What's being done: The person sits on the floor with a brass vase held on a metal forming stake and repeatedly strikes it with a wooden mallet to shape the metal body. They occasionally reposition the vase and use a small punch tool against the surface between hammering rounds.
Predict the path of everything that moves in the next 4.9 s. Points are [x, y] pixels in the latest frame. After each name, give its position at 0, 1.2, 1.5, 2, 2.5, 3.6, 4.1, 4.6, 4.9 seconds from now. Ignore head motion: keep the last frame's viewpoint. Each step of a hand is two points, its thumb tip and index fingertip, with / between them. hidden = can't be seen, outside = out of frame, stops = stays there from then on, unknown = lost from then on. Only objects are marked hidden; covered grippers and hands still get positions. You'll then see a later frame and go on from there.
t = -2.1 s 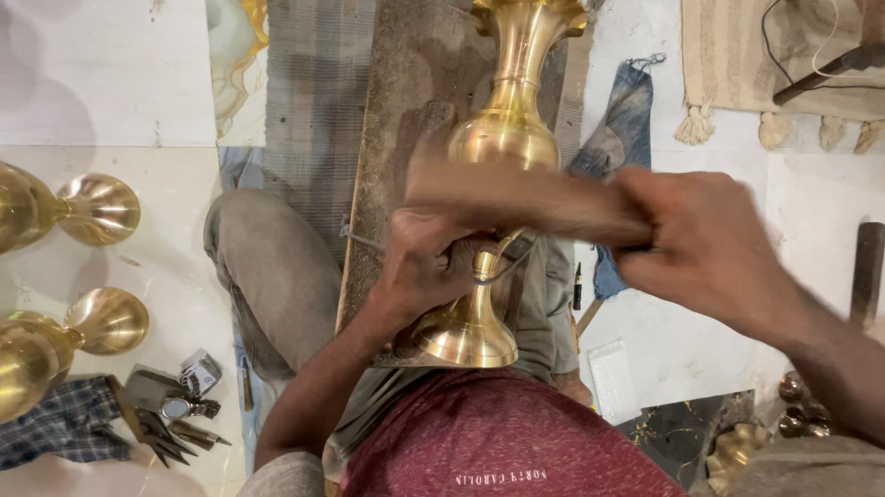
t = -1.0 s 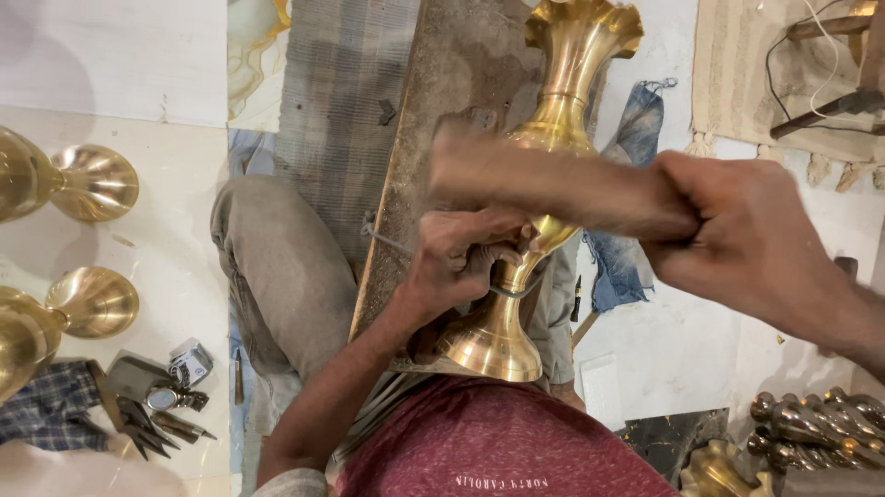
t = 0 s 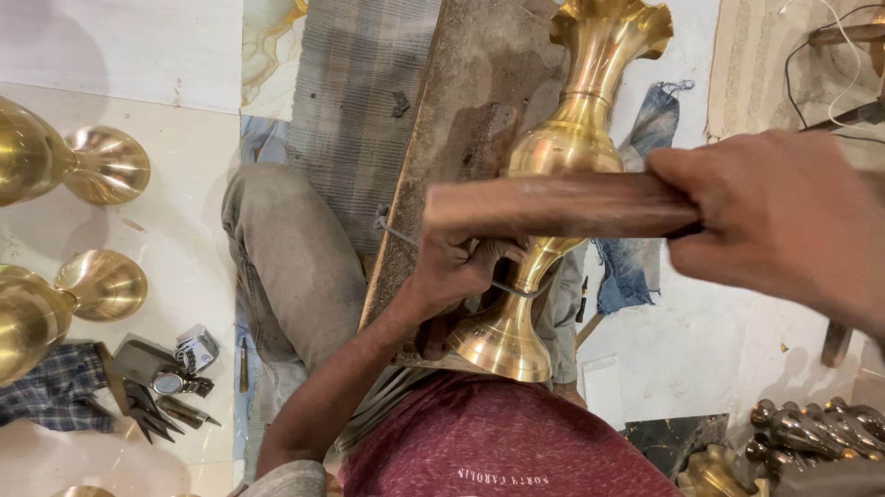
wooden mallet stick: [574, 206] [521, 321] [505, 280] [532, 249] [586, 222] [540, 207] [544, 201] [625, 169] [562, 203]
small metal punch: hidden [537, 221] [529, 243] [516, 237] [504, 231] hidden hidden [532, 226] [485, 230]
left hand: [503, 242]/[518, 219] [502, 237]/[542, 209] [466, 245]/[533, 228] [457, 254]/[519, 226] [446, 262]/[500, 226] [497, 252]/[527, 216] [491, 247]/[504, 220] [516, 249]/[534, 210] [521, 247]/[531, 212]
right hand: [676, 236]/[677, 217] [480, 335]/[484, 325] [501, 329]/[514, 316] [557, 300]/[570, 287] [576, 284]/[583, 261] [597, 273]/[608, 242] [620, 278]/[631, 250] [627, 249]/[636, 218] [640, 264]/[653, 232]

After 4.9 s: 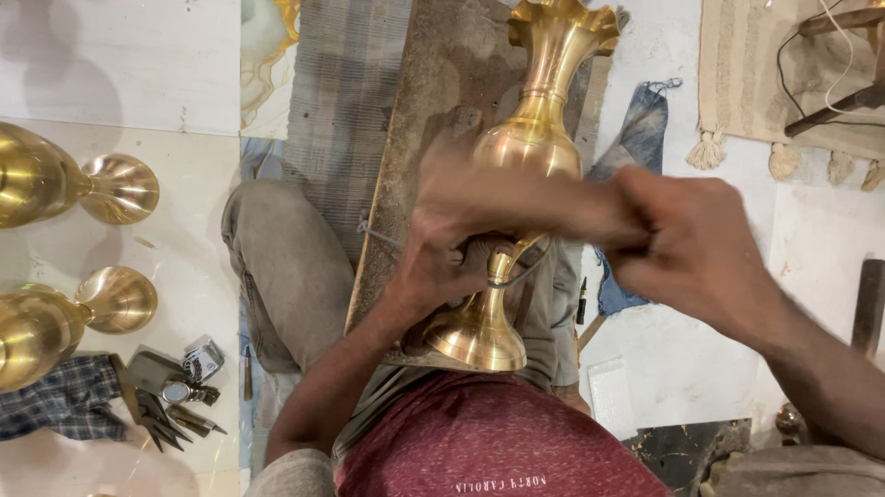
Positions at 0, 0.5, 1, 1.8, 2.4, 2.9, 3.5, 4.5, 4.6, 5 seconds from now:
wooden mallet stick: [542, 203] [536, 199] [673, 332] [552, 353] [544, 250] [556, 215] [550, 201] [601, 237] [563, 232] [547, 212]
brass vase with fluted rim: [526, 163] [526, 163] [515, 185] [524, 174] stops
small metal punch: [470, 234] [398, 244] [331, 254] [532, 176] [534, 214] hidden hidden [520, 212] [515, 209] [502, 201]
left hand: [509, 249]/[515, 214] [507, 258]/[511, 213] [359, 255]/[336, 227] [521, 206]/[537, 155] [499, 209]/[536, 198] [486, 219]/[505, 197] [473, 210]/[510, 182] [490, 216]/[512, 207] [489, 222]/[505, 212] [489, 221]/[507, 204]
right hand: [622, 258]/[631, 226] [626, 253]/[626, 226] [549, 310]/[577, 305] [470, 342]/[487, 333] [534, 310]/[551, 297] [614, 294]/[632, 260] [601, 285]/[619, 258] [570, 277]/[587, 266] [572, 278]/[589, 268] [577, 279]/[592, 255]

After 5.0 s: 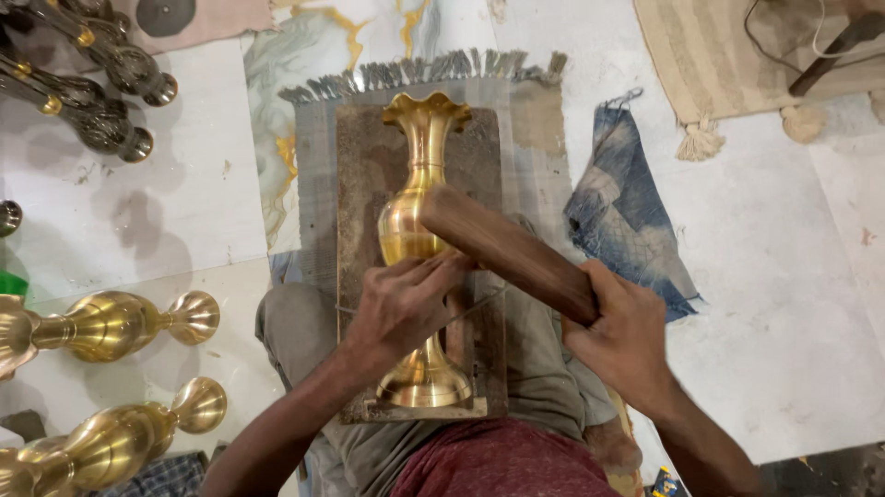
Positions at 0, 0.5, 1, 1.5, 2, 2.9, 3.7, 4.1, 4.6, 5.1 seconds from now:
wooden mallet stick: [513, 255] [570, 274] [546, 250] [561, 193] [513, 217] [459, 220] [483, 234] [532, 212] [460, 202] [465, 219]
small metal punch: [457, 259] [437, 255] [456, 232] [454, 227] hidden hidden hidden [436, 237] [446, 248] hidden
left hand: [460, 278]/[466, 260] [429, 245]/[444, 236] [430, 254]/[447, 215] [435, 237]/[449, 215] [436, 246]/[457, 217] [440, 252]/[450, 233] [418, 249]/[422, 232] [431, 243]/[436, 221] [442, 252]/[447, 235] [443, 252]/[445, 224]
right hand: [564, 310]/[567, 284] [558, 321]/[573, 304] [544, 320]/[557, 302] [571, 268]/[587, 241] [597, 247]/[592, 223] [549, 245]/[544, 218] [569, 276]/[565, 247] [563, 276]/[572, 239] [556, 244]/[555, 216] [571, 255]/[568, 228]

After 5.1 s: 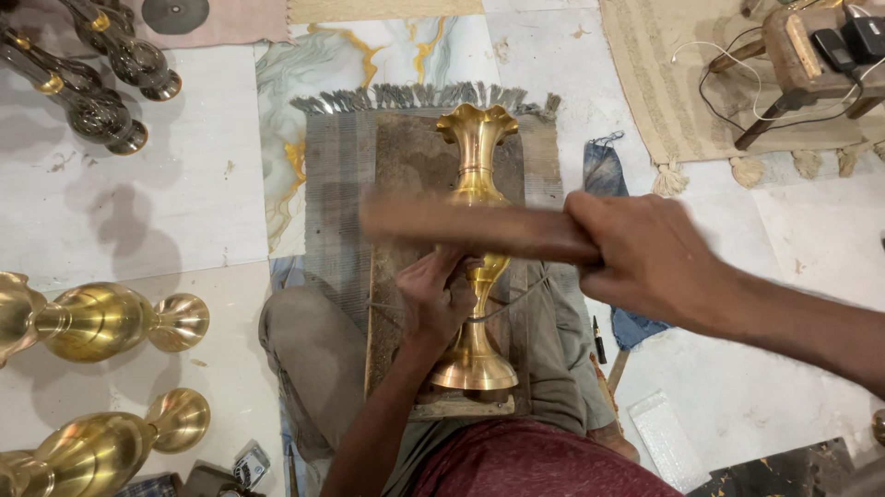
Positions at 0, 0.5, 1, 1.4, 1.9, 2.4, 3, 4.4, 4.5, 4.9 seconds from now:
wooden mallet stick: [492, 229] [496, 235] [498, 249] [500, 257] [588, 207] [539, 214] [500, 223] [486, 232] [483, 238] [505, 250]
small metal punch: hidden hidden hidden hidden [461, 240] [482, 235] [478, 250] hidden hidden hidden
left hand: [460, 261]/[468, 234] [461, 261]/[471, 242] [462, 270]/[478, 256] [469, 278]/[475, 266] [467, 252]/[466, 232] [466, 246]/[481, 222] [466, 255]/[482, 227] [462, 257]/[475, 240] [457, 263]/[472, 239] [460, 256]/[461, 242]
right hand: [589, 266]/[590, 241] [600, 258]/[590, 231] [599, 257]/[589, 238] [597, 274]/[585, 242] [556, 288]/[566, 276] [561, 285]/[572, 249] [589, 258]/[593, 232] [576, 257]/[573, 228] [589, 259]/[578, 229] [583, 260]/[575, 246]

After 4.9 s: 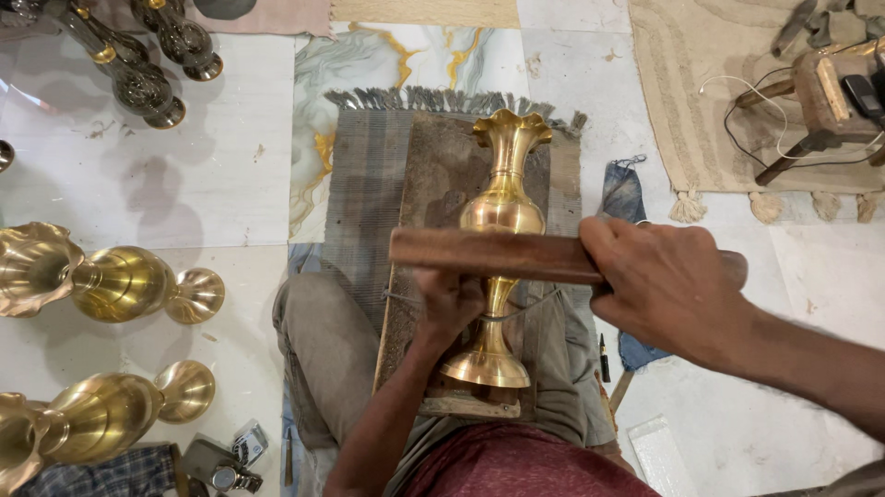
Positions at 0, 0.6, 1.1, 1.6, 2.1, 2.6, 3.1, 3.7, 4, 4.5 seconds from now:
wooden mallet stick: [526, 257] [436, 421] [484, 432] [556, 311] [539, 268] [526, 247] [531, 272] [597, 269] [612, 259] [529, 275]
small metal punch: hidden [424, 283] [441, 253] [503, 261] hidden hidden hidden [514, 272] [507, 274] hidden
left hand: [478, 260]/[482, 245] [442, 295]/[427, 273] [464, 280]/[456, 249] [468, 276]/[499, 247] [461, 272]/[490, 247] [458, 292]/[482, 259] [473, 283]/[505, 261] [476, 285]/[510, 263] [479, 291]/[497, 267] [496, 302]/[501, 276]
right hand: [602, 274]/[595, 260] [519, 375]/[506, 368] [498, 404]/[508, 388] [528, 360]/[543, 342] [608, 306]/[612, 280] [587, 297]/[589, 274] [576, 317]/[582, 292] [571, 323]/[582, 314] [586, 308]/[593, 302] [579, 328]/[587, 301]

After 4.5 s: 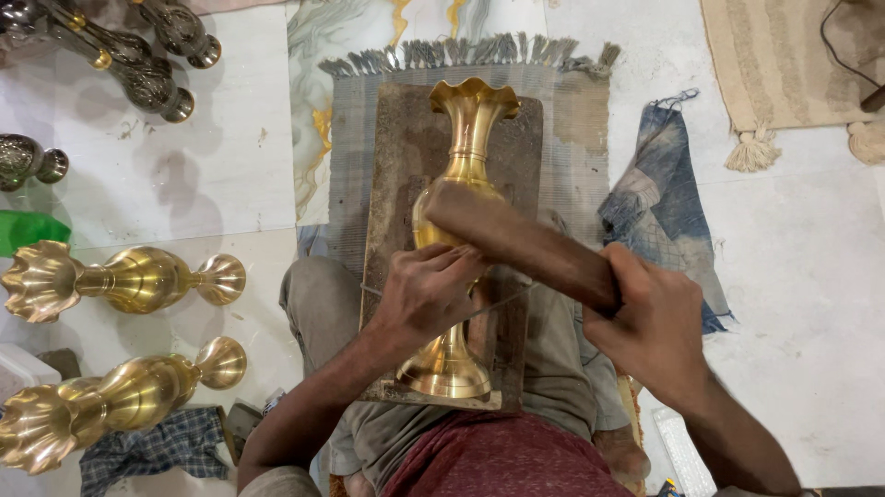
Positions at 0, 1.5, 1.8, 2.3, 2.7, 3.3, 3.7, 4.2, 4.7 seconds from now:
wooden mallet stick: [527, 248] [563, 181] [532, 208] [499, 174] [487, 188] [495, 243] [544, 207] [520, 176] [480, 199]
small metal punch: hidden [484, 218] [481, 234] [479, 218] [473, 230] [467, 222] [463, 218] [467, 225] [463, 243]
left hand: [489, 281]/[490, 254] [468, 234]/[479, 204] [475, 230]/[483, 211] [463, 229]/[476, 212] [460, 234]/[472, 220] [476, 263]/[486, 256] [459, 233]/[459, 202] [458, 228]/[459, 207] [470, 236]/[464, 219]
right hand: [584, 306]/[592, 276] [603, 261]/[612, 219] [635, 256]/[626, 221] [598, 251]/[608, 219] [614, 242]/[608, 215] [599, 271]/[593, 227] [605, 271]/[620, 249] [617, 252]/[607, 205] [632, 219]/[620, 185]

